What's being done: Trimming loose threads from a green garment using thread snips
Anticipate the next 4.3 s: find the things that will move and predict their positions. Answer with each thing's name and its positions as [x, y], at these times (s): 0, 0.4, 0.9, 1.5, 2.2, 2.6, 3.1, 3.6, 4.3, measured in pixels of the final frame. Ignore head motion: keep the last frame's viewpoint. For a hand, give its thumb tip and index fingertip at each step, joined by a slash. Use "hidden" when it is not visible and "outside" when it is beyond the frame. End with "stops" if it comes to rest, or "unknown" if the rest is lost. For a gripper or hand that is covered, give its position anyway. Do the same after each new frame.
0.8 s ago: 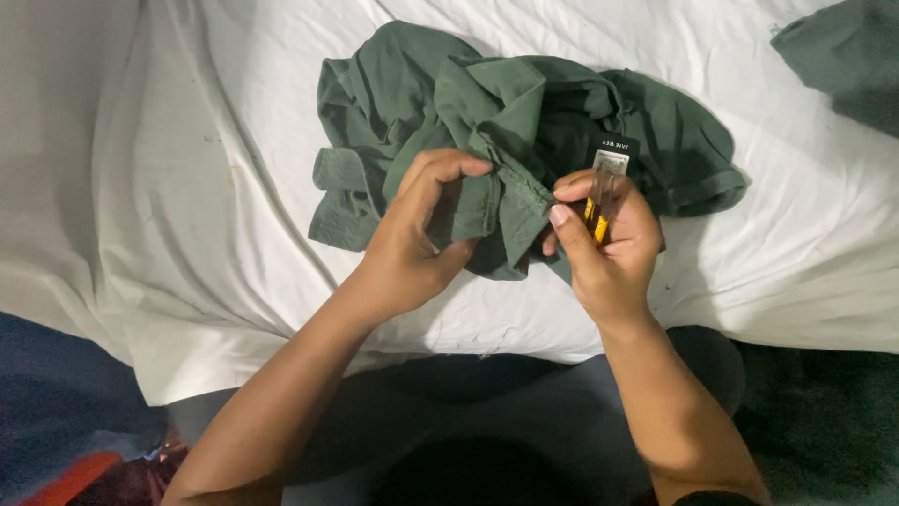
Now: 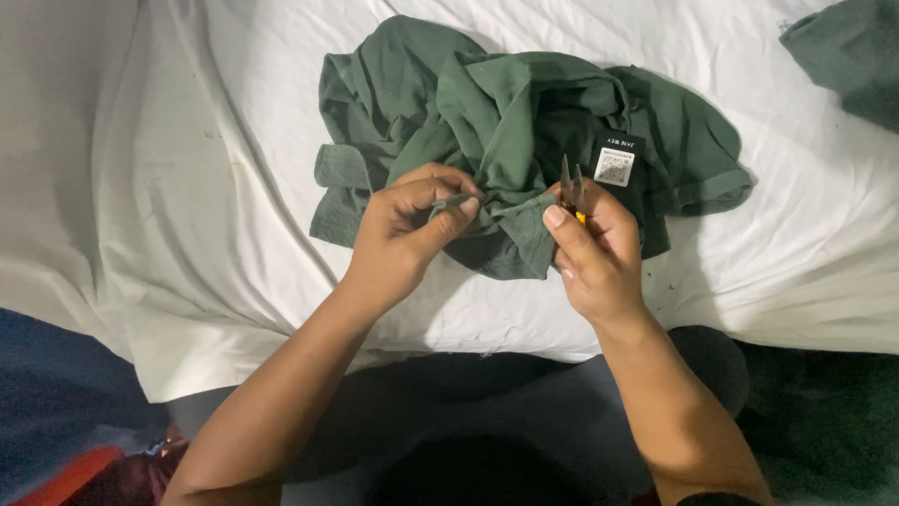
yellow thread snips: [573, 202] [546, 245] [789, 167] [796, 180] [567, 237] [546, 257] [516, 268] [544, 255] [545, 249]
left hand: [478, 204]/[467, 227] [507, 242]/[511, 237] [389, 206]/[364, 123] [267, 82]/[291, 109] [453, 242]/[481, 182] [467, 232]/[490, 167] [489, 225]/[486, 199] [482, 220]/[476, 195] [515, 255]/[518, 198]
right hand: [553, 211]/[546, 208] [489, 262]/[508, 217] [785, 135]/[779, 143] [841, 129]/[828, 132] [531, 212]/[536, 219] [508, 233]/[511, 230] [478, 247]/[496, 242] [490, 244]/[514, 222] [508, 230]/[521, 230]

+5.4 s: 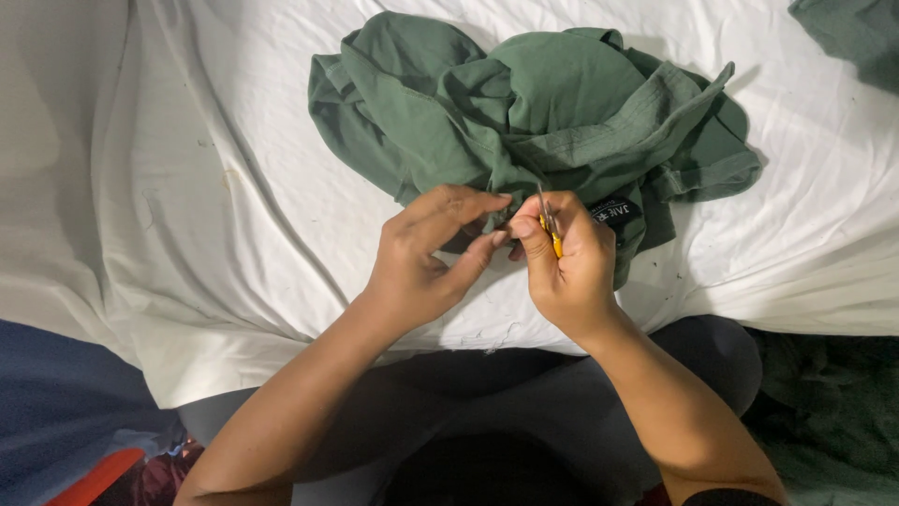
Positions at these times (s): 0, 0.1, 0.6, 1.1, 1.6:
yellow thread snips: [551, 229] [556, 227] [543, 240] [511, 237] [504, 256]
left hand: [510, 232]/[510, 199] [501, 226]/[506, 197] [504, 223]/[504, 211] [470, 196]/[467, 195] [464, 187]/[465, 182]
right hand: [522, 214]/[520, 223] [521, 210]/[517, 224] [511, 215]/[510, 224] [521, 218]/[481, 225] [513, 229]/[466, 254]

